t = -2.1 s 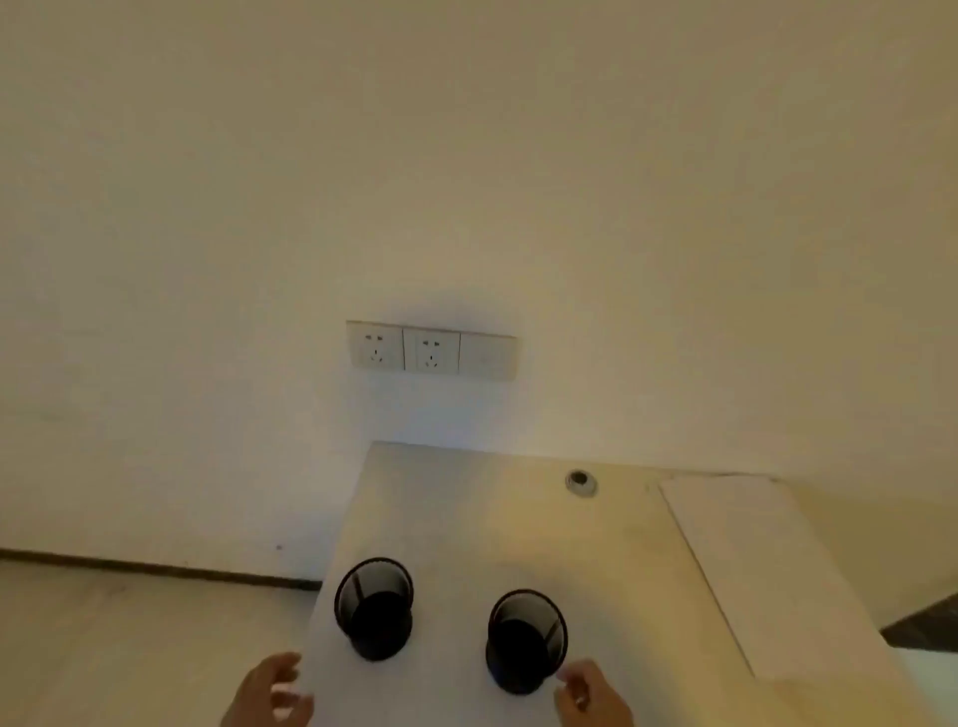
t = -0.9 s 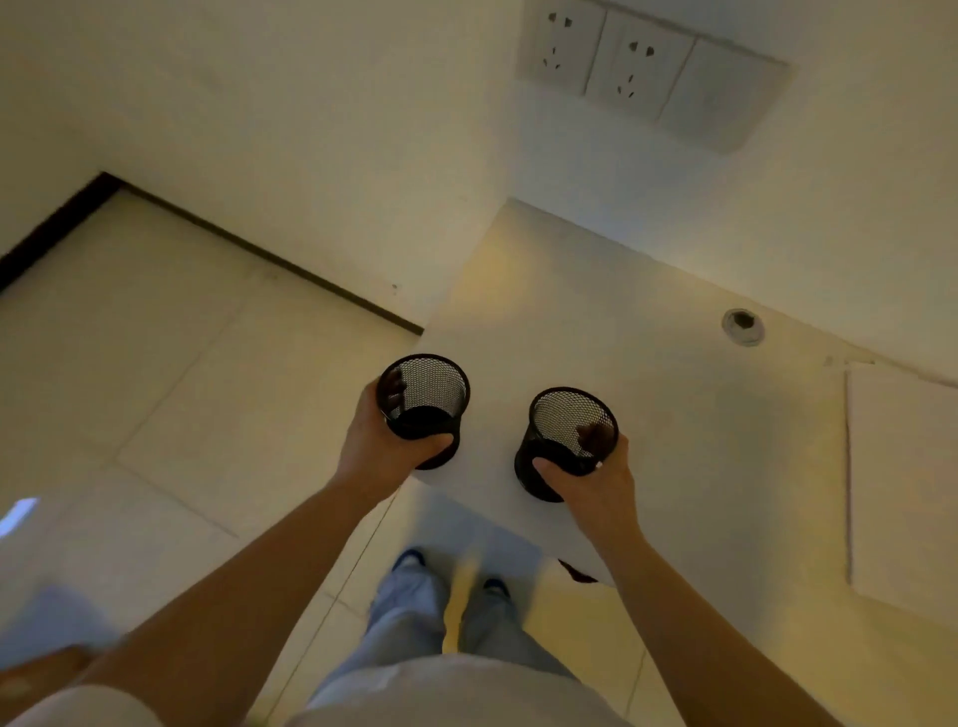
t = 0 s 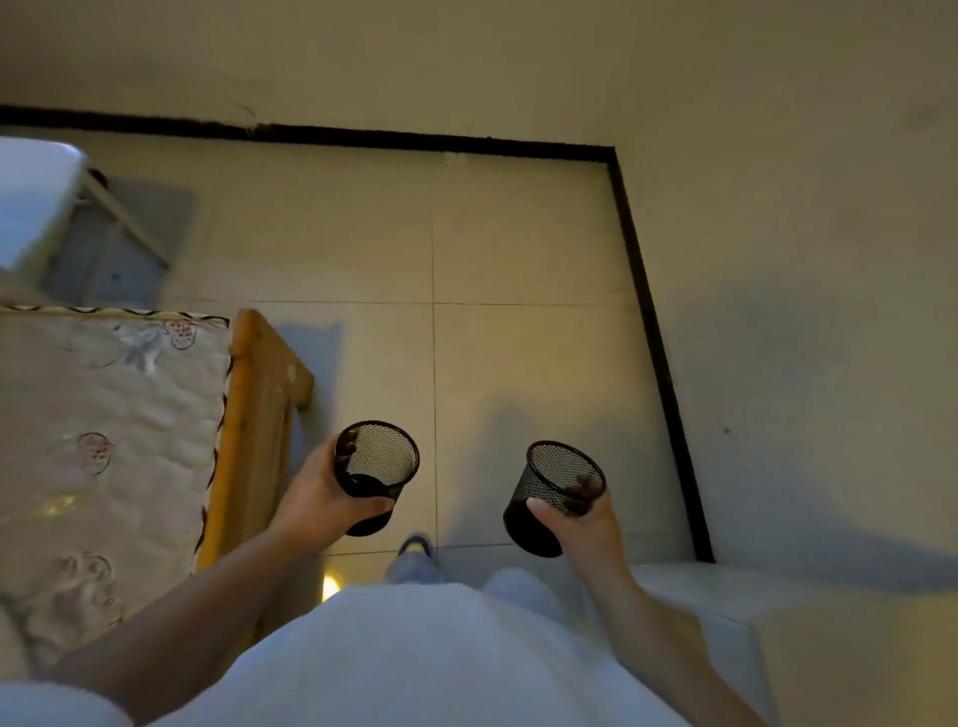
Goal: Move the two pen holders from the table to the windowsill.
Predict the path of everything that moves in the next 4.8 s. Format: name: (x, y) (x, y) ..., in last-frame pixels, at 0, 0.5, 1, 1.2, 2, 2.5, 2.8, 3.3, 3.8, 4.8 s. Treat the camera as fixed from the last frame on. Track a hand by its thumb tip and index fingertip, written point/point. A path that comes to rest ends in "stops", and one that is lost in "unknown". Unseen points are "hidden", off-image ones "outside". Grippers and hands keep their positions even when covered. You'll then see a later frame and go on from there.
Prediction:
black mesh pen holder: (373, 474) (300, 309) (245, 150) (210, 103) outside outside outside outside outside outside
black mesh pen holder: (554, 496) (453, 292) (367, 139) (328, 97) outside outside outside outside outside outside
left hand: (392, 506)/(363, 442) (326, 314)/(286, 284) (265, 140)/(223, 128) (223, 90)/(184, 80) outside outside outside outside outside outside
right hand: (526, 507)/(564, 481) (429, 287)/(454, 273) (337, 120)/(360, 113) (293, 74)/(317, 63) outside outside outside outside outside outside

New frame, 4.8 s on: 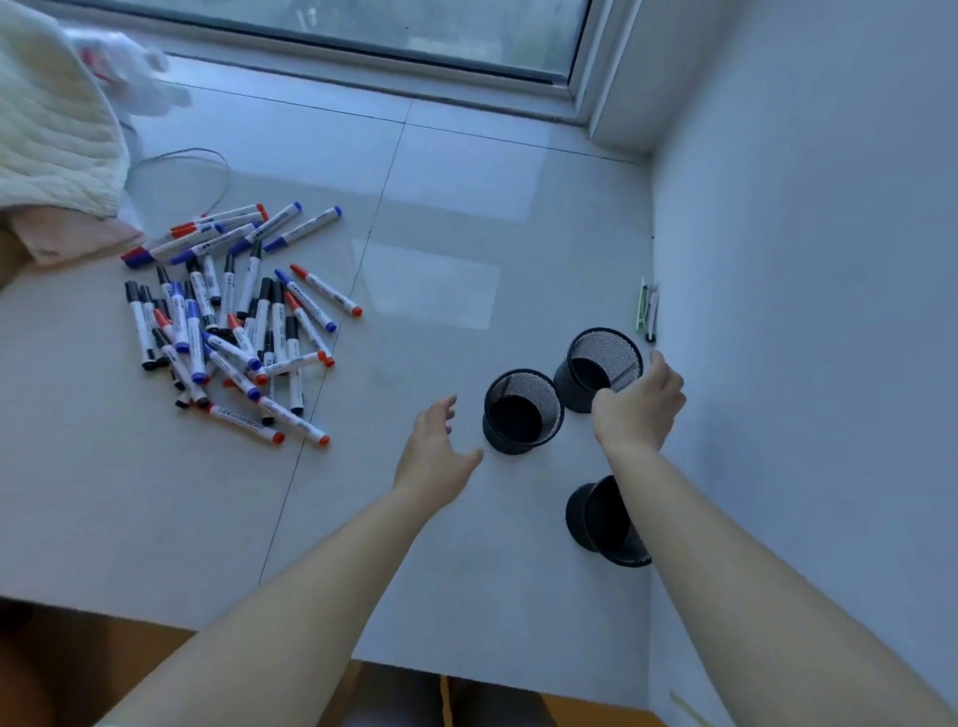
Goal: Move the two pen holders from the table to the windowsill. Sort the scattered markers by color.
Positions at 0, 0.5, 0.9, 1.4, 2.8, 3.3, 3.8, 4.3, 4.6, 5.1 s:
bunch of black-capped markers: hidden hidden (135, 325) (135, 325) (112, 318) (116, 317) (56, 349) outside outside outside
bunch of black-capped markers: hidden hidden hidden (201, 285) (204, 271) (206, 268) (186, 271) (46, 383) (14, 413) outside
left hand: (479, 445)/(452, 393) (253, 445)/(250, 423) (94, 387)/(107, 377) (128, 318)/(121, 314) (165, 308)/(154, 320) (170, 319)/(146, 316) (124, 353)/(105, 356) (40, 400)/(13, 410) (1, 422)/outside outside
right hand: (617, 396)/(655, 355) (420, 407)/(435, 366) (262, 371)/(282, 350) (222, 293)/(234, 287) (196, 286)/(228, 272) (232, 290)/(234, 281) (211, 299)/(218, 295) (49, 387)/(40, 404) (17, 425)/(35, 437) (20, 424)/(65, 386)

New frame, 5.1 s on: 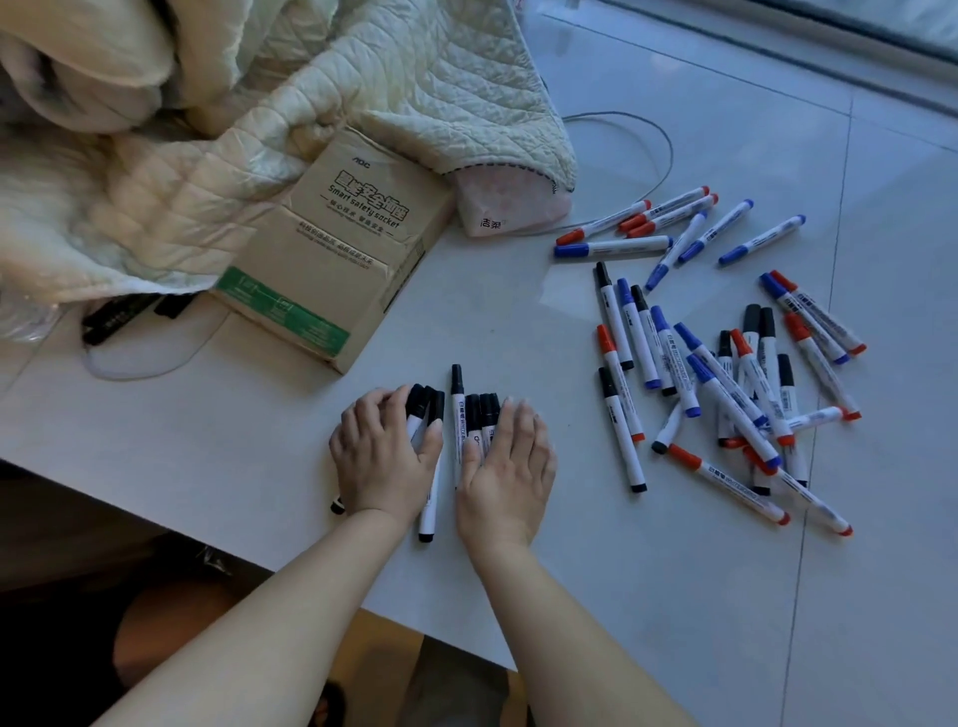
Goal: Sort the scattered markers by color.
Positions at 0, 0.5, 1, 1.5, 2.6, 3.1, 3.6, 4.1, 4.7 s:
bunch of black-capped markers: (477, 442) (463, 429) stops
bunch of black-capped markers: (621, 430) (621, 430) (614, 434) (607, 312) (691, 320) (681, 369) (677, 348) (722, 380) (759, 370)
bunch of black-capped markers: hidden hidden hidden (688, 379) (931, 365) (809, 394) (839, 363) (783, 385) (912, 360)
left hand: (434, 419)/(402, 392) (527, 429)/(543, 401) (593, 448)/(598, 429) (613, 319)/(617, 306) (697, 316)/(691, 318) (683, 377)/(663, 381) (683, 352)/(661, 358) (704, 398)/(728, 390) (759, 377)/(760, 368)
right hand: (474, 434)/(517, 394) (606, 446)/(603, 420) (695, 383)/(681, 370) (659, 347)/(673, 355) (953, 307)/(914, 335) (769, 392)/(794, 399) (820, 381)/(846, 390) (770, 410)/(798, 417) (884, 351)/(900, 365)

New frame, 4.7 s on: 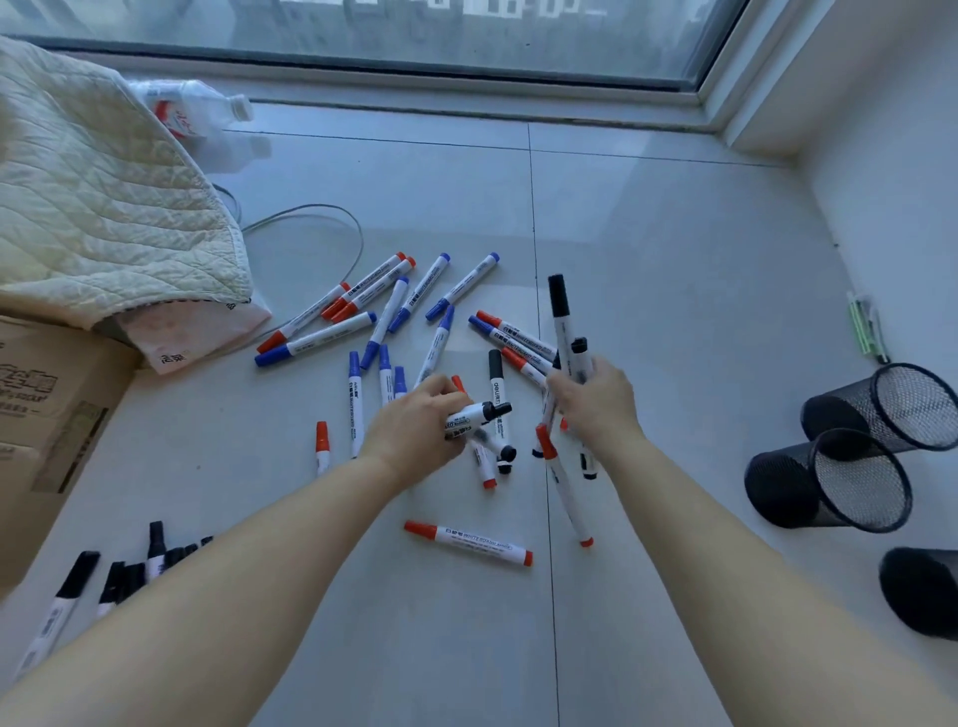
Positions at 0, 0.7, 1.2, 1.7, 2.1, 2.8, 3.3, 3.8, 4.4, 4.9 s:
bunch of black-capped markers: (108, 594) (108, 594) (108, 594) (108, 594) (108, 594) (90, 652) (87, 649) (103, 636) (87, 612) (87, 612)
bunch of black-capped markers: (461, 423) (334, 466) (327, 497) (246, 555) (66, 605) (69, 622) (56, 622) (28, 639) (30, 624) (30, 624)
bunch of black-capped markers: (572, 375) (482, 410) (490, 419) (317, 566) (193, 633) (161, 642) (157, 646) (157, 626) (225, 564) (225, 564)
bunch of red-capped markers: (323, 447) (323, 447) (323, 447) (323, 447) (323, 447) (323, 447) (323, 447) (323, 447) (321, 486) (343, 495)
bunch of red-capped markers: (469, 543) (469, 543) (469, 543) (469, 543) (469, 543) (469, 543) (469, 543) (469, 543) (457, 539) (525, 496)
left hand: (466, 428)/(469, 418) (359, 444)/(352, 457) (346, 475)/(343, 479) (256, 546)/(253, 537) (52, 605)/(30, 607) (89, 612)/(25, 576) (91, 605)/(48, 560) (128, 593)/(84, 543) (295, 506)/(327, 472) (339, 484)/(348, 479)
right hand: (552, 373)/(562, 383) (478, 406)/(498, 412) (504, 412)/(520, 390) (326, 541)/(342, 527) (246, 602)/(263, 598) (219, 587)/(275, 537) (204, 592)/(267, 544) (218, 587)/(273, 535) (445, 550)/(455, 520) (516, 497)/(526, 492)

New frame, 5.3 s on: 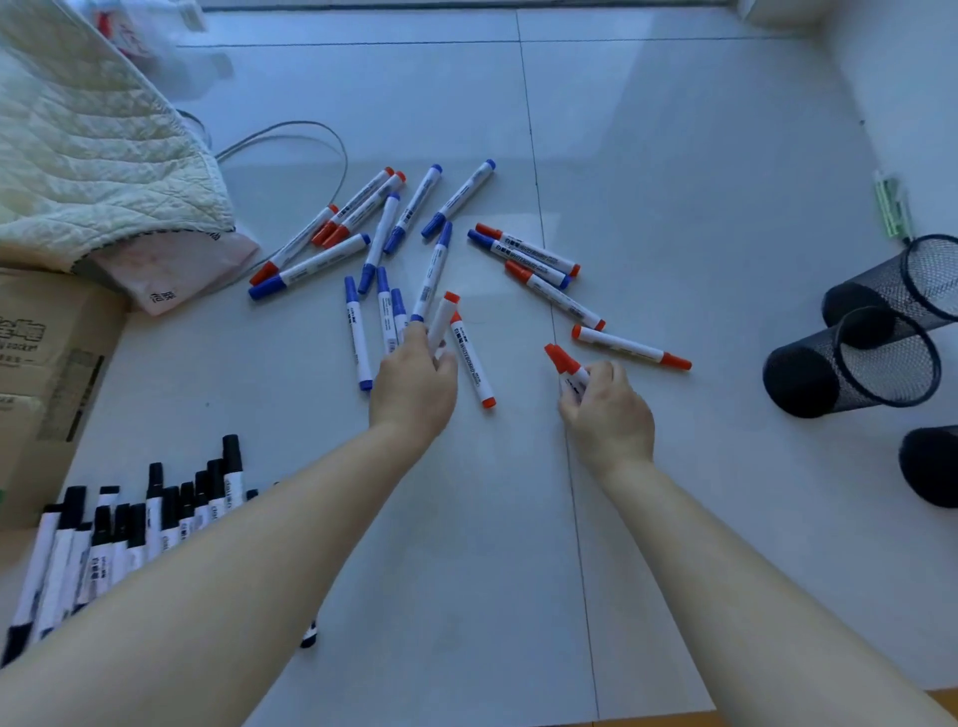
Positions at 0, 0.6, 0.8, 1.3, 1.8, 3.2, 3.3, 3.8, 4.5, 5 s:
bunch of red-capped markers: (436, 333) (467, 329) (423, 298) (292, 251) (300, 227) (329, 188) (331, 190) (335, 180) (363, 134) (431, 398)
bunch of red-capped markers: (582, 382) (593, 324) (546, 294) (516, 301) (540, 216) (380, 215) (381, 216) (380, 213) (474, 151) (519, 440)
left hand: (445, 344)/(432, 343) (471, 347)/(449, 352) (429, 316)/(405, 318) (291, 267)/(282, 270) (287, 232)/(279, 239) (346, 201)/(326, 206) (351, 204)/(327, 205) (343, 194)/(327, 201) (374, 152)/(365, 156) (448, 392)/(429, 409)
right hand: (574, 381)/(591, 382) (595, 336)/(601, 322) (550, 307)/(558, 287) (519, 310)/(522, 293) (542, 227)/(540, 215) (369, 187)/(358, 196) (373, 192)/(354, 198) (367, 192)/(355, 198) (440, 150)/(450, 142) (479, 430)/(486, 430)

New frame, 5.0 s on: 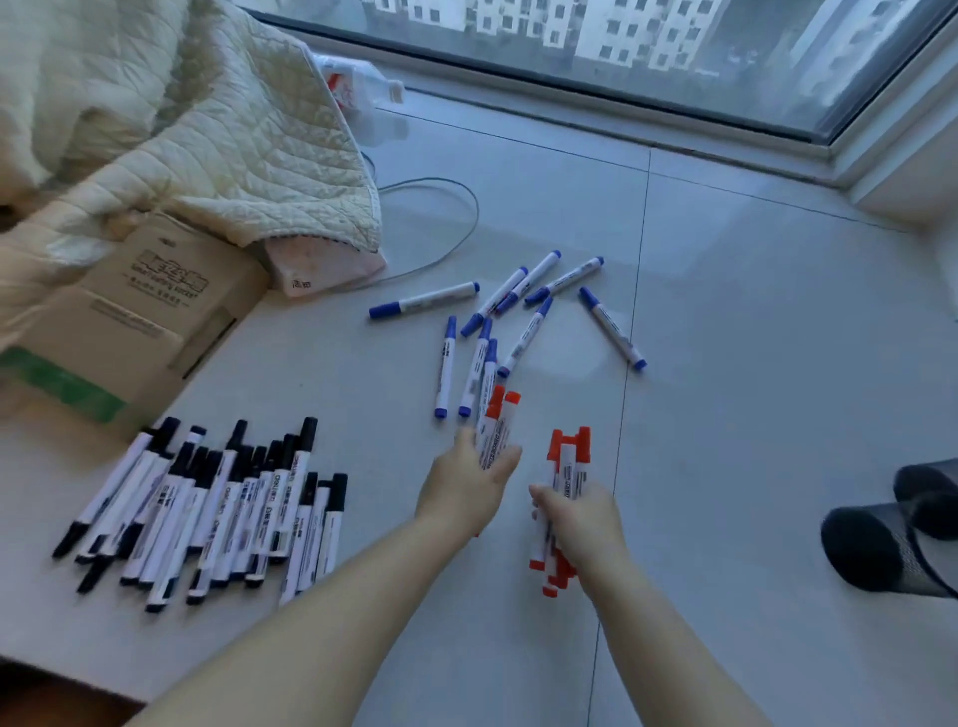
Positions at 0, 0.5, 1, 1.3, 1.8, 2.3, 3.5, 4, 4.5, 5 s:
bunch of red-capped markers: (493, 442) (459, 545) (456, 542) (454, 545) (442, 561) (436, 585) (436, 585) (436, 585) (436, 585) hidden
bunch of red-capped markers: (561, 510) (515, 553) (510, 553) (514, 558) (508, 573) (517, 596) (517, 596) (517, 596) (517, 596) hidden
bunch of blue-capped markers: (424, 301) (424, 301) (424, 301) (424, 301) (424, 301) (424, 301) (418, 349) (430, 371) (454, 279) (498, 258)
bunch of blue-capped markers: (489, 364) (489, 364) (489, 364) (489, 364) (489, 364) (489, 364) (518, 376) (526, 377) (602, 313) (598, 284)
left hand: (516, 440)/(491, 451) (474, 562)/(437, 519) (473, 550)/(455, 493) (461, 556)/(436, 501) (441, 518)/(418, 477) (452, 343)/(430, 306) (453, 383)/(400, 341) (431, 369)/(407, 370) (465, 293)/(441, 297) (513, 262)/(483, 265)
right hand: (531, 486)/(536, 489) (489, 554)/(515, 535) (502, 543)/(563, 514) (510, 548)/(555, 517) (512, 538)/(553, 505) (539, 364)/(532, 341) (505, 385)/(538, 357) (527, 394)/(539, 387) (614, 324)/(619, 326) (596, 263)/(624, 294)

